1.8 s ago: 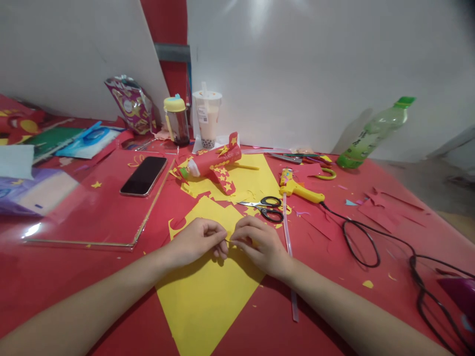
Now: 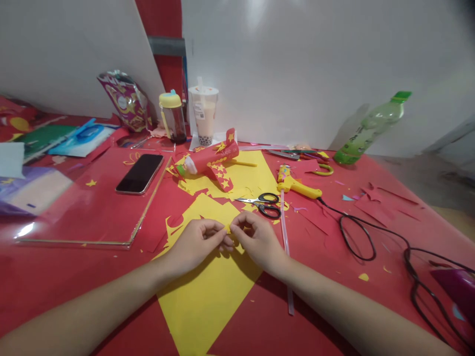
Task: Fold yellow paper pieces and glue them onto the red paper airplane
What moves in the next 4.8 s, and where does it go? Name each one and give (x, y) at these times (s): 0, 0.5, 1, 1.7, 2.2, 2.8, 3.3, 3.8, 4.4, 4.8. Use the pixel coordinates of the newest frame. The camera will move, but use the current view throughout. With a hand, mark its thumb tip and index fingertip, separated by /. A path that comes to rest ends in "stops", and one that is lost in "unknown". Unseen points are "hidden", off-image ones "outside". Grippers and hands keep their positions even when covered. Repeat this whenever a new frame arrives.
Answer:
left hand: (231, 231)/(231, 243) (228, 232)/(229, 244) (234, 233)/(228, 245) (228, 230)/(227, 235) (232, 240)/(228, 245) (225, 226)/(223, 236) (229, 230)/(221, 240) (233, 231)/(226, 242) stops
right hand: (232, 225)/(233, 230) (231, 226)/(232, 233) (232, 227)/(233, 235) (233, 229)/(235, 237) (233, 232)/(235, 237) (233, 230)/(236, 235) (236, 226)/(231, 221) (236, 228)/(231, 228) (236, 236)/(228, 235) (234, 238)/(227, 239)

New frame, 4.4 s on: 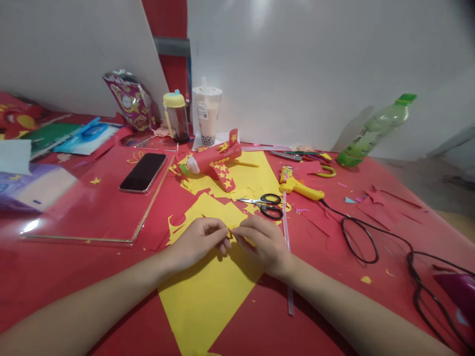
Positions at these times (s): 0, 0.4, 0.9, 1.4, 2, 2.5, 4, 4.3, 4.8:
left hand: (232, 230)/(231, 244) (230, 230)/(230, 244) (228, 223)/(227, 238) (228, 229)/(225, 245) (230, 232)/(221, 250) (234, 231)/(228, 243) (229, 230)/(223, 244) (227, 226)/(220, 242) (230, 225)/(227, 228)
right hand: (238, 236)/(231, 235) (237, 238)/(229, 238) (235, 237)/(228, 238) (234, 226)/(236, 232) (226, 234)/(238, 241) (232, 229)/(241, 236) (228, 231)/(233, 242) (232, 238)/(226, 235) (237, 224)/(239, 228)

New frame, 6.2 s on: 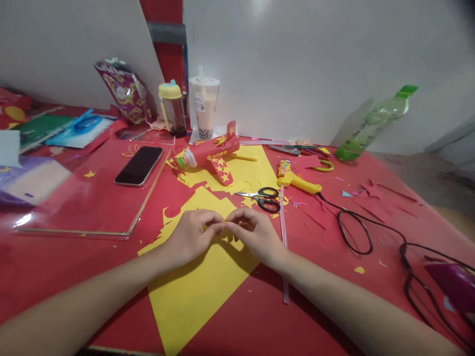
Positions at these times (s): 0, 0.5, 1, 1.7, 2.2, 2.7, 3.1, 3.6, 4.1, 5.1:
right hand: (225, 223)/(229, 224) (234, 219)/(237, 224) (232, 218)/(238, 223) (231, 226)/(234, 232) (234, 220)/(226, 219) (233, 220)/(230, 224) (228, 229)/(228, 232) (229, 226)/(230, 229) (229, 228)/(227, 228) (231, 232)/(229, 235)

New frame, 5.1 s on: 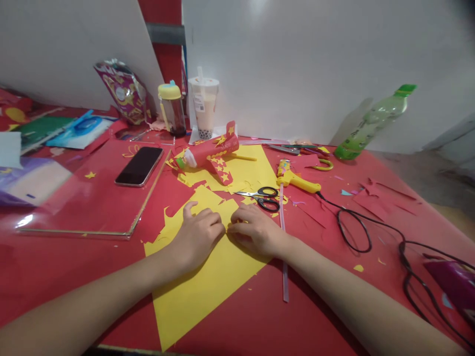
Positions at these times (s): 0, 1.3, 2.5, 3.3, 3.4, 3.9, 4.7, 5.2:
small yellow paper star: (226, 230) (224, 232) (225, 223) (226, 223) (229, 221) (225, 235) (229, 222) (230, 219)
left hand: (219, 227)/(220, 238) (223, 232)/(222, 235) (223, 222)/(223, 228) (229, 223)/(224, 228) (228, 224)/(223, 228) (225, 236)/(222, 240) (231, 223)/(223, 230) (231, 219)/(221, 225)
right hand: (231, 231)/(229, 234) (230, 229)/(229, 235) (227, 222)/(227, 224) (234, 219)/(228, 224) (234, 214)/(229, 222) (225, 236)/(228, 239) (231, 218)/(235, 223) (230, 216)/(235, 222)

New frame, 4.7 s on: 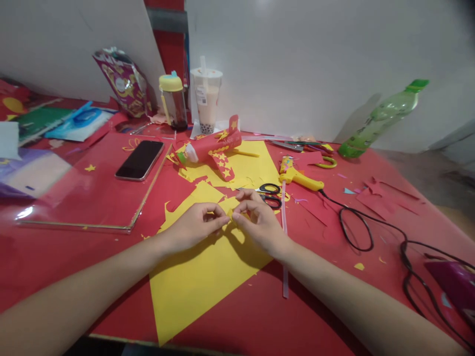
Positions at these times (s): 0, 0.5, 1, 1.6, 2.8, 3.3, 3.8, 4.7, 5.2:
small yellow paper star: (231, 218) (231, 215) (233, 215) (228, 219) (224, 225) (227, 215) (227, 219) stops
right hand: (233, 214)/(236, 219) (232, 212)/(237, 218) (233, 210)/(238, 215) (230, 215)/(234, 222) (230, 223)/(230, 227) (229, 213)/(231, 214) (231, 218)/(230, 221) (227, 212)/(231, 215) (223, 216)/(230, 219)

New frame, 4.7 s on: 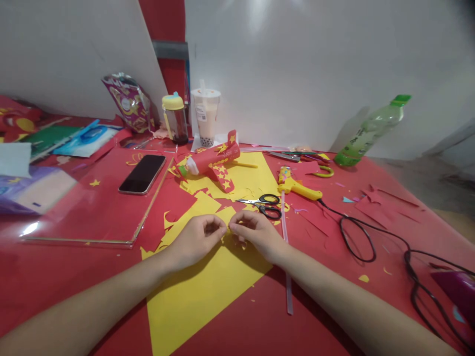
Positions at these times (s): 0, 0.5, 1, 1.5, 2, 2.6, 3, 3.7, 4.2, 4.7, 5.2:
small yellow paper star: (228, 228) (227, 231) (227, 230) (226, 230) (226, 230) (226, 229) (226, 230) (225, 246) (225, 245) (226, 246) (229, 240)
left hand: (228, 229)/(226, 233) (225, 230)/(225, 234) (225, 229)/(224, 235) (223, 227)/(223, 233) (222, 229)/(222, 235) (222, 229)/(222, 234) (222, 217)/(223, 230) (228, 247)/(225, 243) (229, 246)/(224, 243) (230, 244)/(226, 244) (238, 238)/(228, 237)
right hand: (228, 225)/(232, 228) (225, 229)/(231, 232) (223, 227)/(229, 233) (224, 226)/(229, 233) (221, 226)/(229, 233) (222, 227)/(228, 234) (227, 225)/(233, 234) (225, 240)/(227, 244) (225, 238)/(228, 242) (225, 240)/(228, 243) (225, 235)/(230, 241)

